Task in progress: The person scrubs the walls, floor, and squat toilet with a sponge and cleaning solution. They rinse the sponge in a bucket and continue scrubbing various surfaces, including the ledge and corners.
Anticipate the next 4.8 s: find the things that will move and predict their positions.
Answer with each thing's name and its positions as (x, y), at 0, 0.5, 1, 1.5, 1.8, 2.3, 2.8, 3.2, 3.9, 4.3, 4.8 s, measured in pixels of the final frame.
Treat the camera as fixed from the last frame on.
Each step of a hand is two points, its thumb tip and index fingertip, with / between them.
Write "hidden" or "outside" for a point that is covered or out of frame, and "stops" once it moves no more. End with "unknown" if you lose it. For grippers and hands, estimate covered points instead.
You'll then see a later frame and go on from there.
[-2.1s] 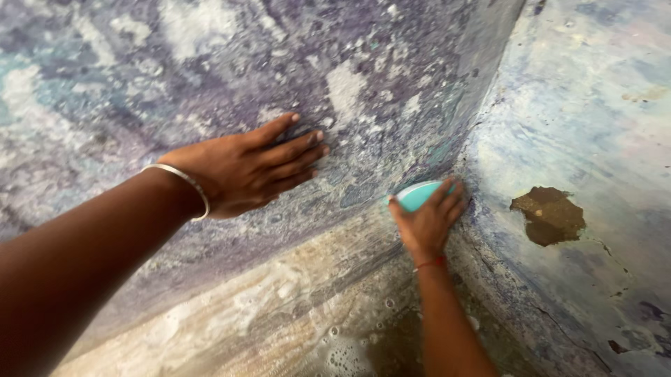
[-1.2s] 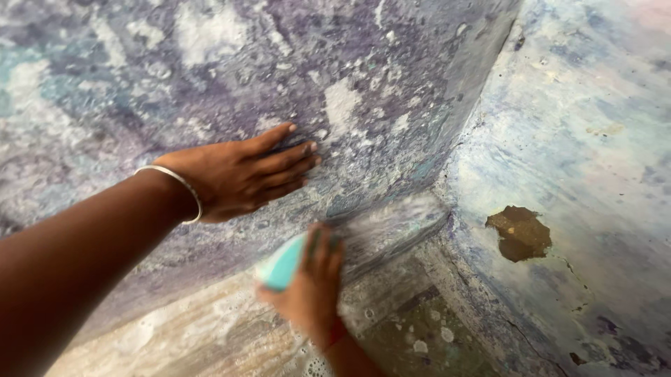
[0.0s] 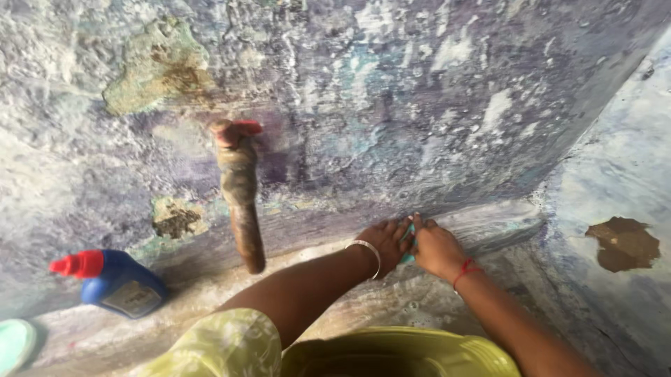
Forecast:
turquoise scrub brush: (409, 241) (359, 257) (238, 281) (259, 292) (254, 300) (275, 360) outside outside outside outside outside
olive green plastic bucket: (398, 356) (398, 356) (398, 356) (398, 356) (398, 356) outside outside outside outside stops
left hand: (395, 262)/(410, 232) (348, 273)/(369, 250) (230, 315)/(255, 273) (261, 313)/(278, 280) (246, 331)/(267, 291) (274, 369)/(265, 326) outside/(400, 349) outside/(483, 329) outside outside outside
right hand: (410, 252)/(416, 214) (379, 286)/(371, 234) (258, 326)/(275, 283) (246, 340)/(265, 315) (261, 373)/(286, 328) outside/(566, 353) outside outside outside outside outside

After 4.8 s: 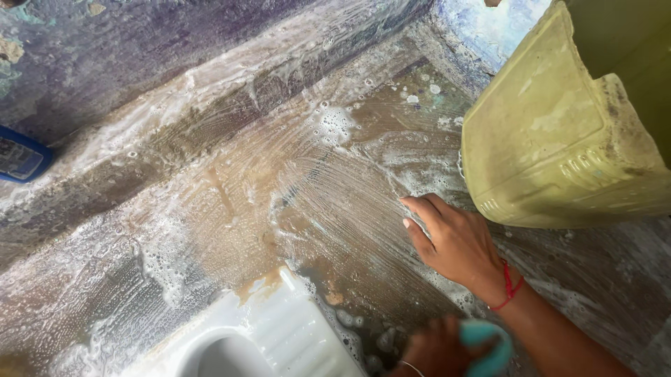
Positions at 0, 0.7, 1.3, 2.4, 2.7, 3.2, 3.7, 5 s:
turquoise scrub brush: (481, 348) (422, 322) (108, 301) (308, 180) (240, 174) outside outside outside
left hand: (466, 358)/(481, 321) (411, 318)/(429, 290) (164, 276)/(102, 272) (165, 330)/(160, 296) outside outside outside outside
right hand: (411, 221)/(410, 200) (429, 218)/(427, 195) (369, 216)/(365, 192) (297, 208)/(301, 161) (234, 202)/(242, 152) outside outside outside

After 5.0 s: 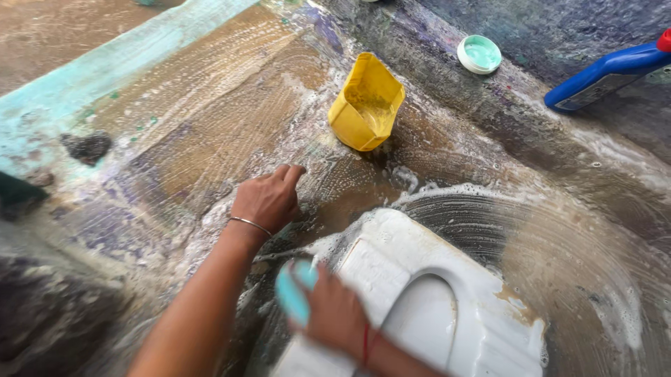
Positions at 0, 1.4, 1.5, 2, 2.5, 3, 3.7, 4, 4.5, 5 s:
turquoise scrub brush: (297, 293) outside outside (356, 221) (380, 199) outside outside outside outside outside
left hand: (291, 194)/(295, 172) (442, 238)/(458, 231) (447, 242)/(464, 235) (343, 269)/(356, 245) outside outside outside outside outside outside
right hand: (295, 323)/(295, 276) (659, 367)/outside outside (344, 236)/(376, 192) (359, 231)/(371, 182) outside outside outside outside outside

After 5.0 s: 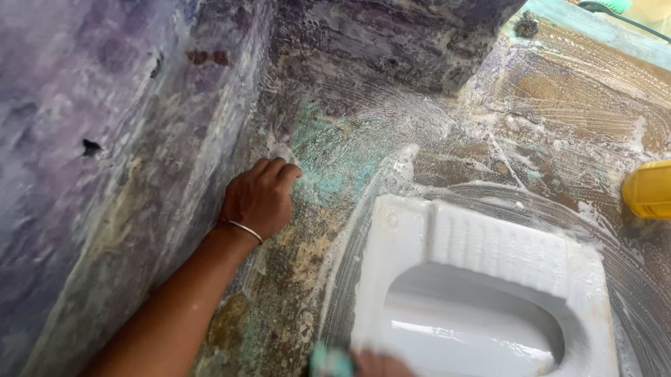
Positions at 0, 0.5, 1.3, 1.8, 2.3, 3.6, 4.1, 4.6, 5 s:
turquoise scrub brush: (331, 362) (424, 228) (527, 241) (425, 207) (342, 249) (431, 223) (534, 332) (550, 333) outside
left hand: (281, 182)/(293, 172) (283, 179)/(296, 168) (300, 190)/(319, 175) (287, 182)/(307, 167) (277, 195)/(296, 169) (399, 195)/(429, 180) (416, 202)/(446, 193) (465, 221)/(493, 224) (430, 231)/(439, 233)
right hand: (350, 343)/(334, 312) (415, 236)/(439, 203) (506, 223)/(540, 221) (413, 209)/(449, 186) (346, 259)/(375, 229) (410, 234)/(446, 208) (514, 329)/(556, 326) (536, 330)/(575, 328) outside/(567, 374)

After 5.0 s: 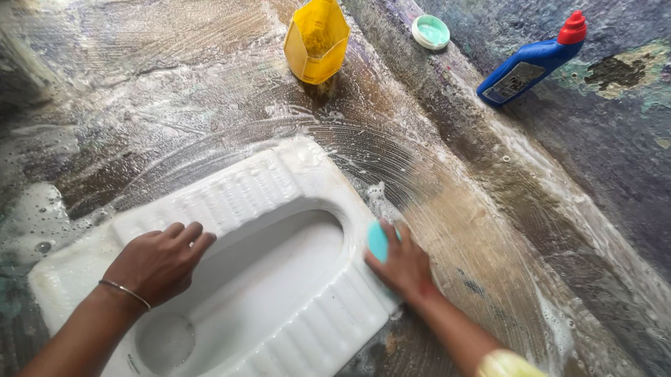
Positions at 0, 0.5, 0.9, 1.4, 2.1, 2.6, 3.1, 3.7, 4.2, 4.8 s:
turquoise scrub brush: (380, 243) (405, 289) (370, 212) (255, 362) outside (315, 334) (397, 282) (409, 303) (467, 294) (276, 298)
left hand: (189, 246)/(204, 236) (197, 251)/(209, 242) (160, 265)/(174, 254) (217, 268)/(223, 267) (165, 283)/(181, 277) (170, 278)/(185, 273) (195, 283)/(208, 277) (232, 324)/(249, 313) (158, 324)/(177, 303) (154, 330)/(158, 315)
right hand: (369, 256)/(390, 222) (385, 284)/(408, 250) (355, 216)/(380, 189) outside/(270, 323) outside/(225, 376) (302, 350)/(328, 314) (377, 285)/(409, 263) (394, 311)/(424, 286) (449, 288)/(490, 283) (261, 327)/(273, 269)

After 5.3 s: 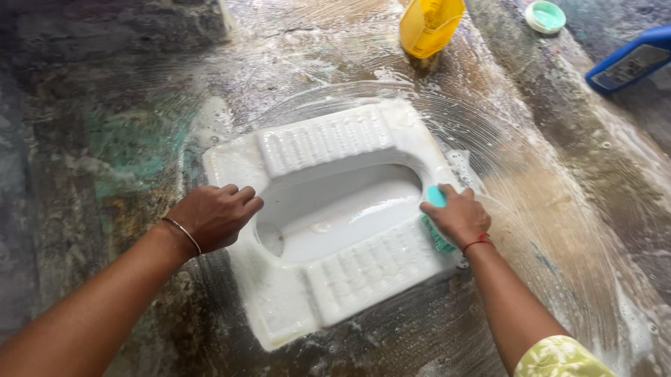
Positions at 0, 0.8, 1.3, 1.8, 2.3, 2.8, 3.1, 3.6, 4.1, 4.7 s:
turquoise scrub brush: (437, 209) (362, 230) (261, 242) (334, 367) (224, 212) (187, 259) (174, 227) (238, 108) (368, 90) (373, 97)
left hand: (242, 207)/(247, 206) (201, 207)/(213, 204) (200, 229)/(215, 217) (191, 206)/(198, 193) (122, 199)/(128, 185) (138, 210)/(137, 198) (133, 208)/(138, 190) (154, 159)/(164, 141) (196, 138)/(208, 129) (130, 155)/(144, 131)
right hand: (413, 209)/(435, 186) (355, 239)/(367, 210) (268, 252)/(251, 227) outside/(317, 368) (227, 242)/(206, 171) (204, 282)/(166, 260) (201, 256)/(164, 231) (233, 132)/(225, 93) (344, 110)/(360, 83) (337, 116)/(356, 82)

